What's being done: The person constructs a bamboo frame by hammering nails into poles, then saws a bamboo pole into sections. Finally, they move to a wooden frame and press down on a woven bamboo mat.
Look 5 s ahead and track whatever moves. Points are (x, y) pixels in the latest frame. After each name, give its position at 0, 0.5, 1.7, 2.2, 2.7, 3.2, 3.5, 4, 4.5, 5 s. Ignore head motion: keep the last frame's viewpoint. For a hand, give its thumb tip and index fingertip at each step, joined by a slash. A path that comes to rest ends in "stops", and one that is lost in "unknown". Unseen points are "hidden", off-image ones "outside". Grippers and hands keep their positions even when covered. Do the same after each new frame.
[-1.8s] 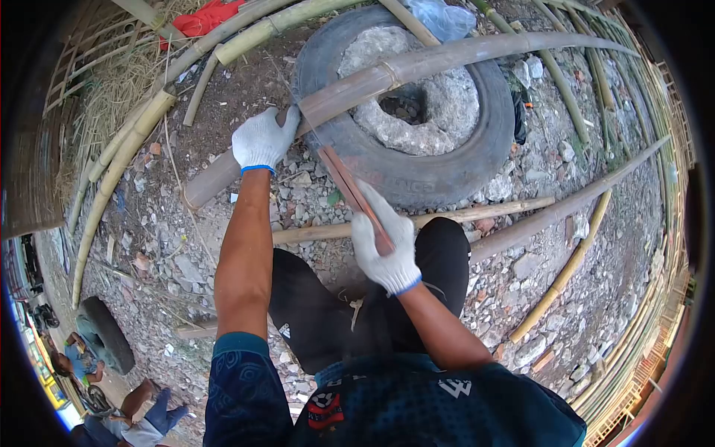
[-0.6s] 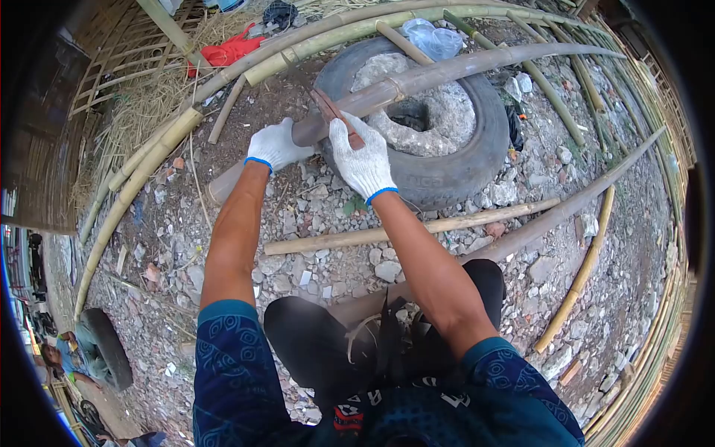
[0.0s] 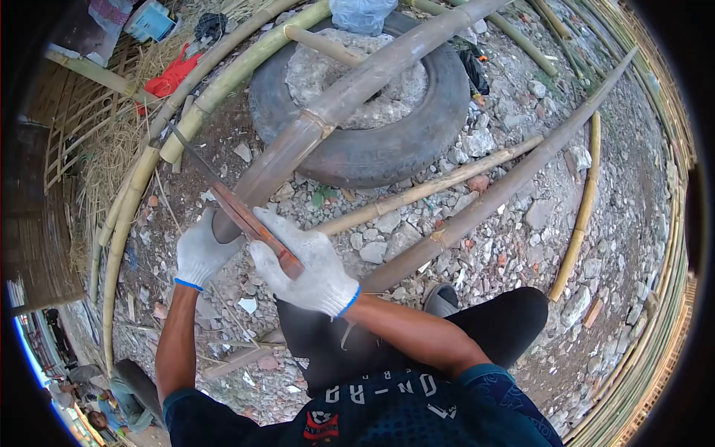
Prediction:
hand saw with wooden handle: (229, 201) (157, 210) (242, 185) (253, 189) (235, 167) (250, 187) (241, 181) (243, 194) (237, 221) (234, 227)
short brown bamboo piece: (223, 227) (173, 255) (185, 234) (186, 234) (185, 234) (185, 233) (184, 234) (183, 235) (177, 246) (176, 247)
left hand: (245, 238)/(219, 217) (226, 208)/(207, 195) (232, 154)/(226, 166) (232, 152)/(227, 164) (231, 152)/(226, 163) (228, 154)/(225, 161) (229, 154)/(225, 158) (225, 154)/(225, 164) (208, 178)/(207, 193) (212, 175)/(207, 191)
right hand: (260, 252)/(264, 212) (195, 265)/(188, 211) (274, 233)/(279, 200) (281, 228)/(283, 197) (260, 202)/(267, 173) (277, 235)/(282, 197) (266, 231)/(273, 192) (274, 244)/(276, 205) (265, 266)/(267, 229) (262, 273)/(261, 240)

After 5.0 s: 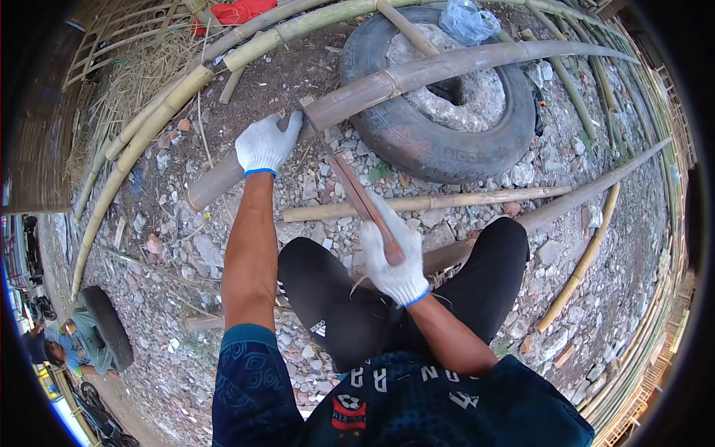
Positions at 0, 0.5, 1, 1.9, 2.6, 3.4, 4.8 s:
hand saw with wooden handle: (344, 173) (339, 169) (332, 151) (309, 122) (327, 151) (341, 180) (313, 131)
left hand: (299, 113)/(279, 128) (300, 118)/(281, 133) (295, 114)/(279, 128) (288, 110)/(275, 124) (298, 146)/(276, 123) (299, 150)/(277, 130) (297, 144)/(280, 127)
right hand: (363, 229)/(370, 196) (355, 216)/(363, 183) (344, 200)/(352, 179) (327, 153)/(335, 135) (333, 183)/(343, 154) (360, 241)/(374, 202) (341, 204)/(351, 183)

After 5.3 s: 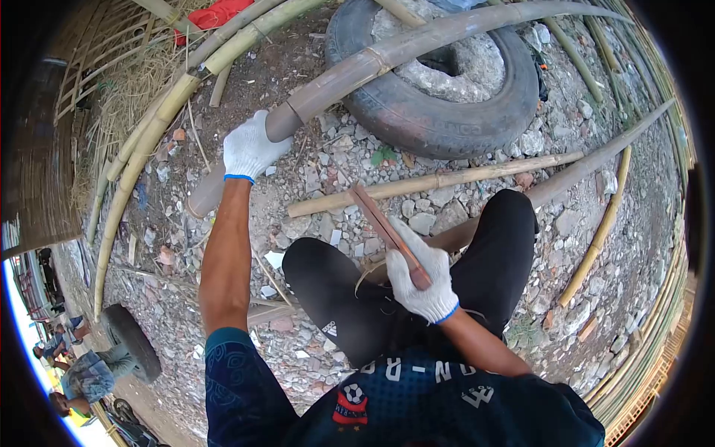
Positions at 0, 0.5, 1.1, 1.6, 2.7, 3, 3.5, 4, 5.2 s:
hand saw with wooden handle: (366, 203) (304, 125) (305, 132) (347, 190) (379, 198) (399, 206) (265, 37) outside outside
short brown bamboo piece: (212, 188) (211, 188) (216, 193) (274, 130) (257, 206) (286, 194) stops
left hand: (291, 138)/(267, 123) (289, 138)/(269, 120) (289, 141)/(268, 120) (291, 139)/(270, 121) (312, 163)/(278, 141) (319, 194)/(301, 185) (219, 293)/(234, 285) (167, 95)/(179, 117) (193, 67)/(199, 84)
right hand: (387, 253)/(394, 213) (317, 157)/(323, 136) (323, 169)/(331, 140) (360, 225)/(365, 184) (401, 229)/(403, 206) (430, 246)/(432, 216) (336, 74)/(361, 62) outside outside

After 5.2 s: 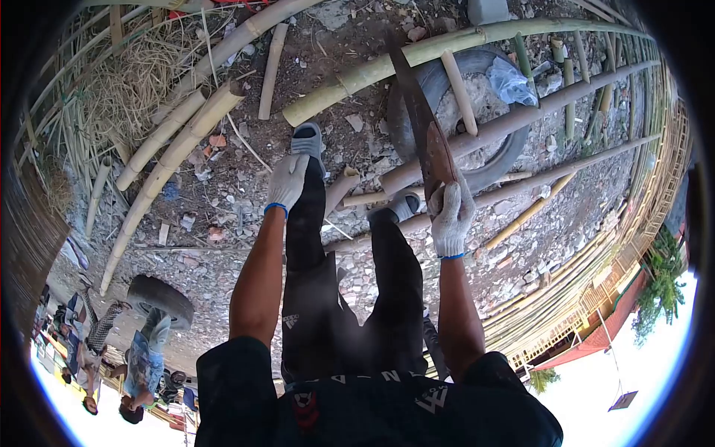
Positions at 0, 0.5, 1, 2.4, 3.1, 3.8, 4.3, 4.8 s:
hand saw with wooden handle: (427, 132) (358, 147) (364, 165) (376, 185) (340, 121) (331, 117) (339, 125) (347, 142)
short green bamboo piece: (297, 113) (313, 103) (313, 99) stops
left hand: (304, 156)/(302, 159) (312, 95)/(297, 89) (316, 99)/(305, 90) (316, 94)/(306, 91) (316, 95)/(306, 94) (312, 91)/(305, 97) stops
right hand: (451, 183)/(444, 165) (367, 179)/(375, 157) (387, 206)/(386, 185) (386, 216)/(392, 192) (351, 149)/(357, 127) (348, 140)/(350, 124) (352, 158)/(358, 138) (360, 176)/(365, 154)

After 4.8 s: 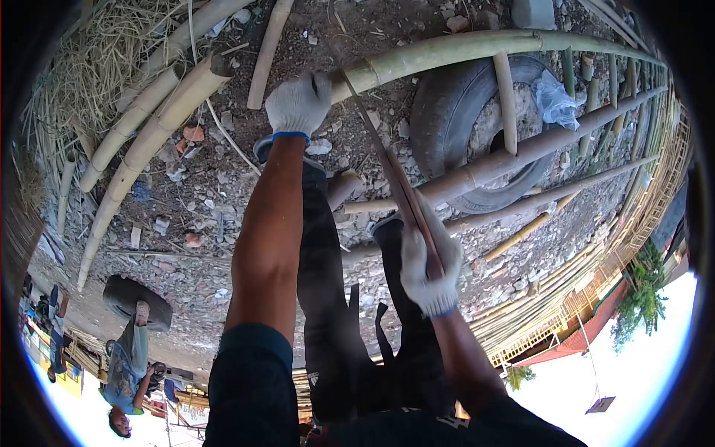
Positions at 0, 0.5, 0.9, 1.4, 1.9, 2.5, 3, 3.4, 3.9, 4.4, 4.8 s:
hand saw with wooden handle: (391, 168) (364, 107) (395, 176) (352, 89) (407, 197) (383, 144) (373, 125) (362, 106) (396, 184) (371, 126) (400, 191)
short green bamboo piece: (332, 87) (328, 85) (331, 82) (328, 81) (331, 81) (329, 79) (325, 83) (320, 86) stops
right hand: (410, 226)/(416, 188) (379, 154)/(386, 127) (398, 188)/(399, 152) (359, 121)/(364, 100) (417, 243)/(424, 214) (396, 219)/(398, 202) (391, 180)/(401, 152) (372, 144)/(379, 117) (403, 216)/(410, 185) (378, 168)/(393, 138) (408, 232)/(417, 199)

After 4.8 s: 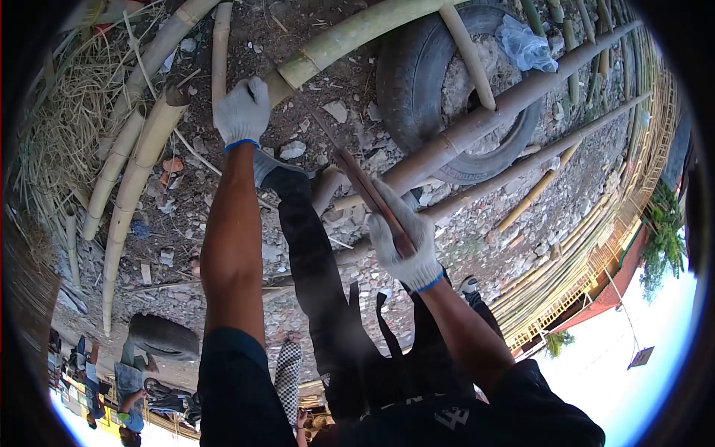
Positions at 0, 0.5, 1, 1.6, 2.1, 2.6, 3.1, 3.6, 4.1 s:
hand saw with wooden handle: (354, 173) (302, 102) (334, 154) (439, 258) (535, 264) (510, 273) (508, 277) (513, 298) (564, 293)
ladder-like bamboo frame: (559, 70) (559, 70) (559, 70) (559, 70) (559, 70) (561, 74) (614, 115) (611, 103) (611, 103)
short green bamboo piece: (274, 88) (270, 88) (277, 90) (232, 156) (288, 93) stops
left hand: (256, 77)/(252, 89) (256, 72)/(253, 86) (258, 77)/(256, 89) (205, 166)/(229, 157) (381, 243)/(352, 235) (405, 190)/(381, 156) (450, 251)/(431, 220) (428, 246)/(406, 233) (165, 325)/(166, 320)
right hand: (372, 215)/(375, 177) (305, 124)/(317, 91) (353, 208)/(365, 168) (455, 295)/(460, 268) (531, 318)/(526, 297) (509, 300)/(506, 291) (503, 306)/(494, 309) (509, 321)/(503, 316) (548, 346)/(542, 305)

